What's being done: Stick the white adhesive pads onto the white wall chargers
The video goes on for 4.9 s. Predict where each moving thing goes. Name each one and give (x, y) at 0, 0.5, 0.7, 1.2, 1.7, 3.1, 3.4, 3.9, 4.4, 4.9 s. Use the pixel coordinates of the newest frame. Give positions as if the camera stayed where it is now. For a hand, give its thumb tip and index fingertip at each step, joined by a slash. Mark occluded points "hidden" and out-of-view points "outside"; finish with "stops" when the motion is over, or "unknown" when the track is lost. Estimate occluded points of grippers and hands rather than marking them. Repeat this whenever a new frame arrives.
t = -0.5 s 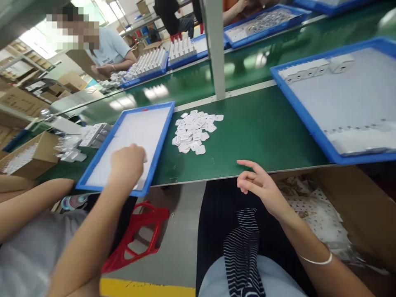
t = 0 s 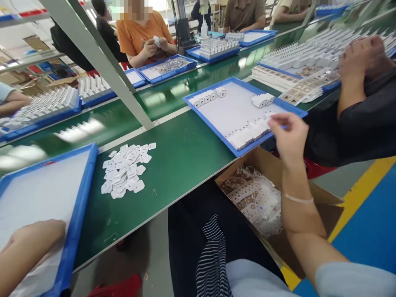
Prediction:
pair of white wall chargers: (262, 100) (260, 102) (224, 119) (161, 221) (154, 239) (166, 242) (156, 236) stops
white adhesive pad: hidden hidden hidden hidden (159, 210) (179, 207) (175, 221) (170, 224) stops
right hand: (266, 120)/(265, 118) (249, 103)/(274, 98) (219, 130)/(231, 117) (167, 235)/(170, 216) (162, 212)/(164, 211) (177, 201)/(191, 206) (177, 215)/(185, 222) (173, 222)/(181, 228) (174, 225)/(185, 229) (170, 226)/(187, 228)

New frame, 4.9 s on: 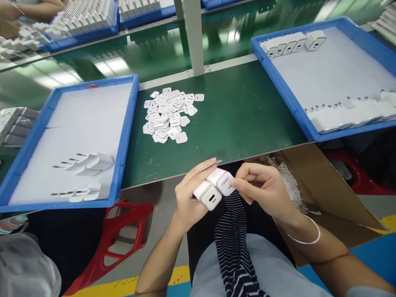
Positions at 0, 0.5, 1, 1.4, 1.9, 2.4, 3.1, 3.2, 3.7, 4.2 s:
pair of white wall chargers: (213, 189) (214, 186) (208, 181) (213, 189) (216, 193) (212, 180) stops
white adhesive pad: (226, 183) (226, 180) (218, 175) (223, 183) (227, 189) (220, 170) stops
white adhesive pad: hidden hidden hidden hidden (225, 168) (216, 187) (212, 188) stops
left hand: (219, 186)/(219, 168) (220, 183)/(219, 166) (224, 183)/(217, 165) (224, 190)/(220, 171) (219, 190)/(219, 176) (217, 181)/(213, 165) (219, 181)/(214, 166) stops
right hand: (227, 184)/(242, 192) (227, 179)/(243, 189) (220, 176)/(235, 184) (221, 178)/(233, 184) (228, 164)/(238, 174) (217, 189)/(225, 194) (214, 187)/(228, 196) (213, 186)/(228, 196) (214, 186)/(228, 196) (212, 188)/(231, 196)

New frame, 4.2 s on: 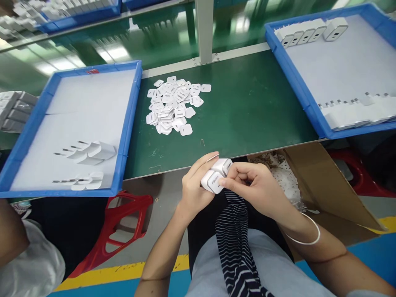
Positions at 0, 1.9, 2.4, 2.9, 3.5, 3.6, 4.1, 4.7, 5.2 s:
pair of white wall chargers: (216, 176) hidden hidden (91, 126) stops
pair of white wall chargers: hidden hidden hidden outside (230, 157) (225, 162) (221, 173) (214, 168) (213, 169)
white adhesive pad: hidden hidden hidden hidden hidden hidden (223, 148) (243, 144) (237, 145)
right hand: (218, 182)/(236, 190) outside unknown

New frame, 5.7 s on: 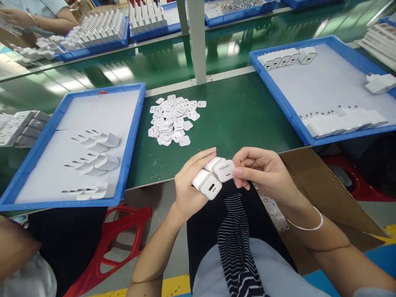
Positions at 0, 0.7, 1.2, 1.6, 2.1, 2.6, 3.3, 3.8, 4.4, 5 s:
pair of white wall chargers: (212, 177) (214, 180) (215, 181) (217, 184) (219, 186) (216, 179) (220, 183) (225, 191) (216, 174) (216, 174)
white adhesive pad: (225, 170) (226, 173) (227, 174) (229, 176) (231, 179) (226, 172) (230, 178) (227, 171) (224, 164) (224, 164)
white adhesive pad: hidden hidden hidden hidden hidden hidden (226, 160) (227, 174) (223, 180) (219, 180)
left hand: (221, 177)/(219, 158) (224, 180)/(222, 160) (223, 179)/(224, 161) (225, 181)/(225, 162) (224, 182)/(227, 165) (227, 179)/(226, 162) (231, 186)/(231, 167) (224, 186)/(229, 179) (218, 176)/(219, 157) (221, 174)/(219, 157)
right hand: (229, 174)/(235, 174) (231, 178)/(240, 176) (232, 176)/(240, 177) (231, 179)/(242, 177) (232, 180)/(245, 180) (228, 174)/(246, 168) (238, 148)/(234, 158) (227, 172)/(228, 170) (227, 176)/(232, 187) (224, 176)/(231, 189)

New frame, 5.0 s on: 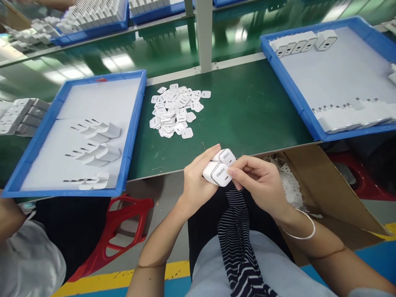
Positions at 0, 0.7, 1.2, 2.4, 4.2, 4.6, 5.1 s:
pair of white wall chargers: (218, 167) (221, 170) (220, 168) (222, 173) (109, 105) stops
pair of white wall chargers: hidden hidden hidden hidden (373, 96) (381, 89) (271, 125)
white adhesive pad: (227, 158) (228, 160) (228, 159) (232, 168) hidden hidden hidden
white adhesive pad: (222, 174) (224, 176) (223, 175) (216, 179) hidden hidden hidden
left hand: (224, 168)/(223, 150) (224, 169)/(225, 152) (224, 169)/(225, 152) (232, 176)/(232, 159) (238, 83)/(247, 51) (234, 159)/(241, 153) (253, 140)/(269, 107)
right hand: (227, 170)/(235, 183) (228, 170)/(236, 182) (229, 170)/(237, 182) (224, 179)/(229, 148) (364, 102)/(386, 87) (365, 98)/(390, 82) (263, 134)/(258, 113)

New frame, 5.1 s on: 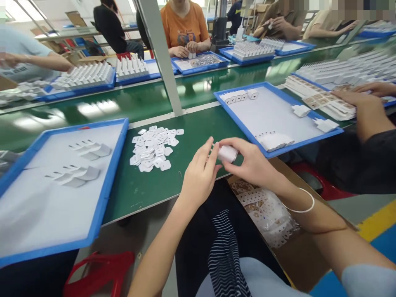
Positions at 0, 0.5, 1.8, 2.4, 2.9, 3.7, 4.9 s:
pair of white wall chargers: (226, 153) (201, 163) (188, 179) (164, 196) (163, 208) (184, 194) (190, 196)
white adhesive pad: hidden hidden (166, 167) (166, 167) (174, 164) (195, 173) (194, 189)
left hand: (218, 166)/(219, 142) (199, 168)/(184, 150) (192, 188)/(185, 168) (178, 194)/(165, 177) (177, 210)/(167, 192) (196, 196)/(189, 180) (199, 197)/(195, 181)
right hand: (223, 160)/(215, 145) (208, 162)/(206, 154) (194, 186)/(190, 169) (171, 175)/(169, 170) (172, 166)/(171, 165) (197, 172)/(198, 176) (193, 189)/(205, 193)

